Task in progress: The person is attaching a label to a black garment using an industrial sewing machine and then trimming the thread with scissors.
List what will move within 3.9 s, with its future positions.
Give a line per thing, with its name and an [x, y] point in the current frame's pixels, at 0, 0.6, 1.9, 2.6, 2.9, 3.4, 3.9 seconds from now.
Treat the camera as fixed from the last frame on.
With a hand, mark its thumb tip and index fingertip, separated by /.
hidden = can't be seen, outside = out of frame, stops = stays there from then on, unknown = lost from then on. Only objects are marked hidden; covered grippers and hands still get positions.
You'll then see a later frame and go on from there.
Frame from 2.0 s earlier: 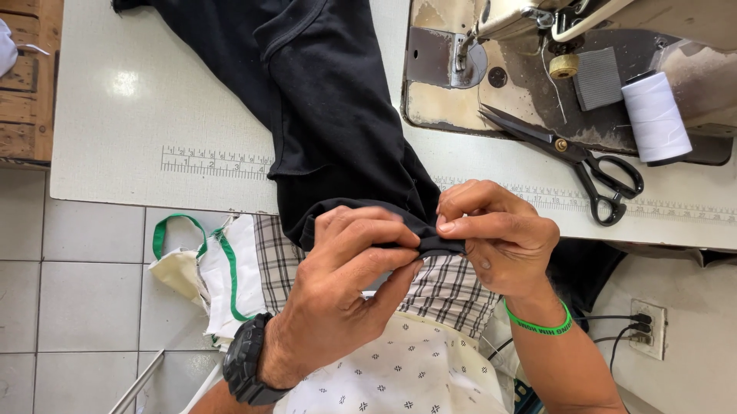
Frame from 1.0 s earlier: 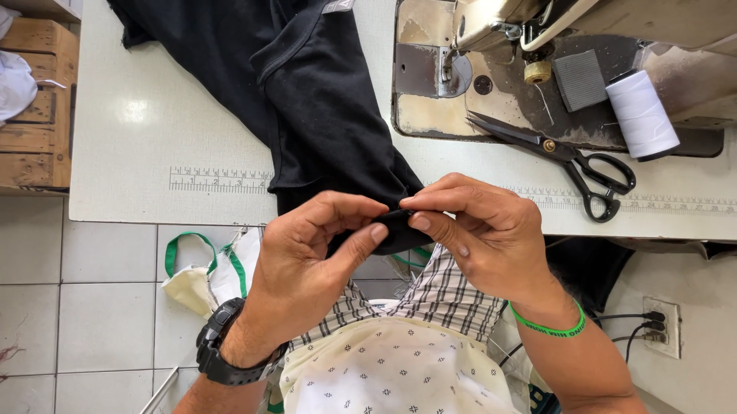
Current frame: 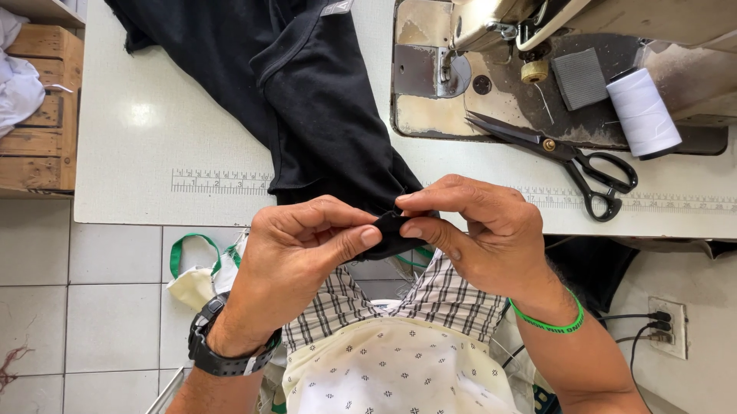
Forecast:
black garment: [305, 98] [285, 86] [293, 94] [288, 95] [274, 98] stops
black tailor's scissors: [554, 148] [554, 148] [564, 136] [598, 139] stops
left hand: [378, 237]/[380, 226] [300, 188]/[291, 179] [453, 108]/[453, 109] [453, 101]/[453, 101] [456, 109]/[456, 112] [436, 100]/[427, 96] [451, 118]/[448, 121]
right hand: [404, 228]/[403, 205] [386, 230]/[381, 216] [544, 165]/[550, 140] [490, 118]/[497, 95] [463, 84]/[484, 75] [458, 97]/[462, 95] [465, 93]/[470, 95]

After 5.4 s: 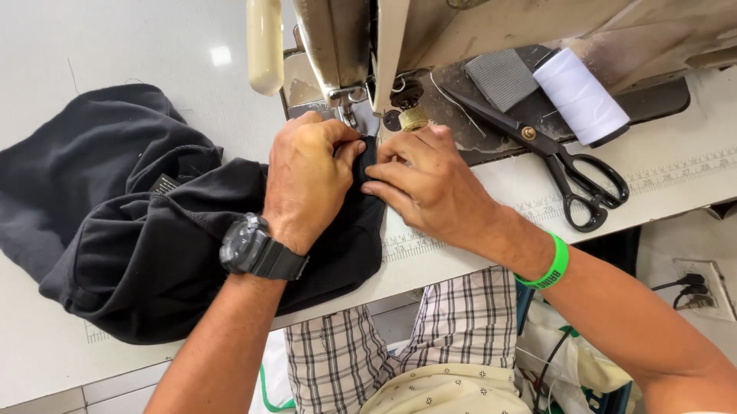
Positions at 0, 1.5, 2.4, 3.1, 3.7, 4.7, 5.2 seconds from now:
black garment: [155, 224] [162, 221] [186, 201] [179, 202] [165, 213] stops
left hand: [360, 144]/[353, 143] [356, 172]/[352, 177] [360, 156]/[351, 141] [358, 152]/[351, 138] [368, 162]/[354, 141] stops
right hand: [369, 181]/[373, 171] [368, 196]/[382, 167] [364, 181]/[372, 140] [370, 184]/[372, 143] [371, 181]/[373, 139] [594, 150]/[595, 124] [687, 131]/[702, 135]

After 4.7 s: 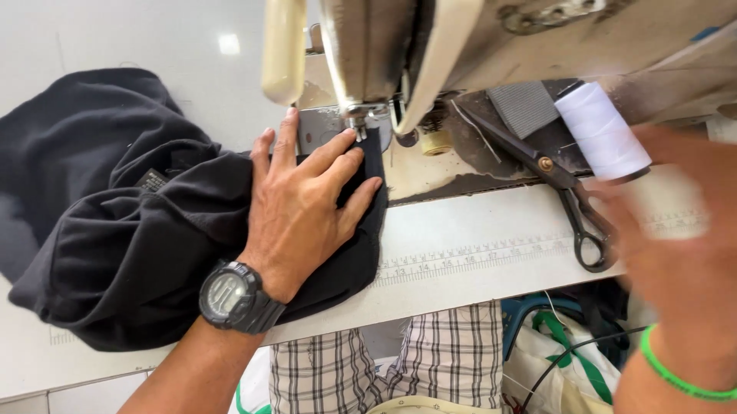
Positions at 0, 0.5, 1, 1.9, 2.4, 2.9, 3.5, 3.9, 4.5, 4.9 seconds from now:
black garment: [150, 219] [151, 217] [155, 217] [148, 218] [148, 222] [158, 219] [166, 212] [172, 203] [156, 172] [169, 170]
left hand: [374, 181]/[358, 154] [373, 181]/[356, 155] [374, 177]/[355, 150] [376, 189]/[361, 158] [375, 184]/[359, 154] [372, 183]/[370, 170] [376, 190]/[366, 175] [376, 185]/[364, 174] [360, 151]/[355, 139] [375, 218]/[362, 190]
right hand: [608, 188]/[615, 163] [699, 175]/[714, 180] [706, 166]/[707, 151] [703, 159]/[686, 164] [386, 231]/[389, 234] [408, 226]/[412, 233] [401, 229]/[407, 233] [399, 232]/[405, 230] [390, 193]/[401, 203] [386, 189]/[389, 190]

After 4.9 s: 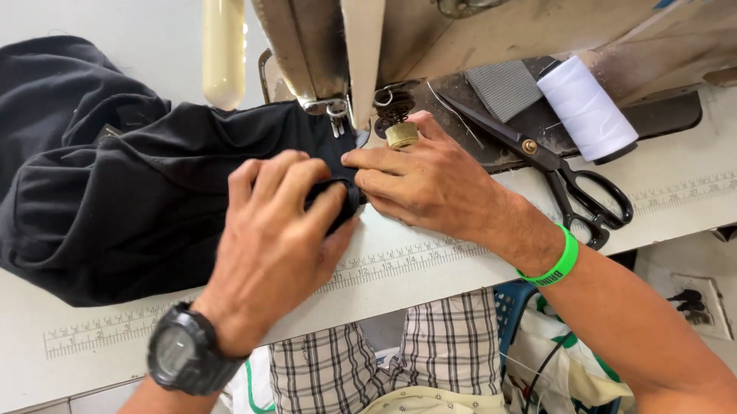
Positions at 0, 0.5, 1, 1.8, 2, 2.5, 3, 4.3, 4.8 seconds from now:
black garment: [138, 178] [148, 173] [148, 167] [134, 157] [126, 154] [113, 151] [111, 144] [102, 152] [81, 130]
left hand: [353, 212]/[338, 185] [345, 201]/[351, 202] [338, 205]/[349, 199] [337, 178]/[335, 166] [337, 168]/[331, 155] [335, 165]/[331, 155] [328, 155]/[325, 150] [309, 132]/[323, 114] [284, 98]/[283, 37]
right hand: [365, 182]/[368, 183] [370, 179]/[363, 170] [374, 188]/[356, 175] [371, 164]/[343, 143] [381, 187]/[373, 149] [718, 145]/[712, 126] [686, 153]/[703, 88] unknown

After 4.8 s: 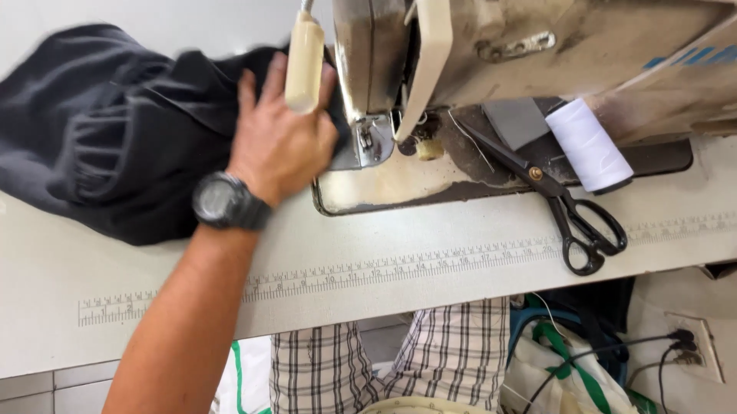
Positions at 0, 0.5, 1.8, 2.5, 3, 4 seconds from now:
black garment: [150, 132] [119, 236] [105, 247] [111, 251] [85, 258] [85, 258]
black tailor's scissors: [540, 178] [540, 178] [379, 301] [484, 272] [498, 204] [362, 317]
left hand: [323, 121]/[328, 71] [293, 222]/[245, 167] [298, 241]/[256, 231] [290, 250]/[309, 219] [252, 204]/[254, 174] [282, 160]/[275, 170]

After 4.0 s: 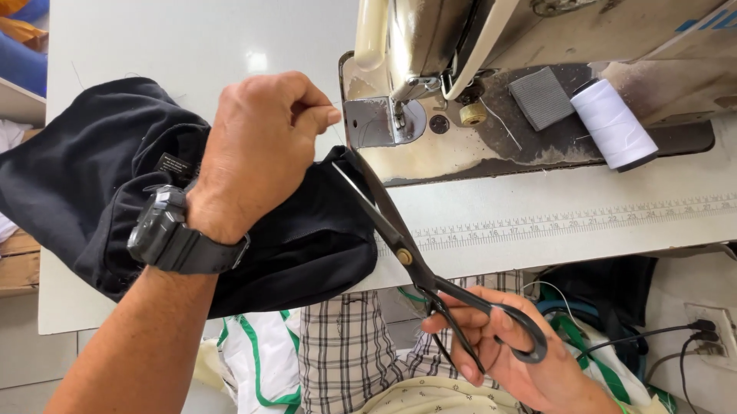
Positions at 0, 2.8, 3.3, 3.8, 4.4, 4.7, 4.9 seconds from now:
black garment: [167, 190] outside [201, 217] [316, 179] [285, 198] [259, 212] [296, 179]
black tailor's scissors: [409, 260] [523, 169] stops
right hand: [494, 306]/[444, 289] [128, 166]/[136, 117] unknown

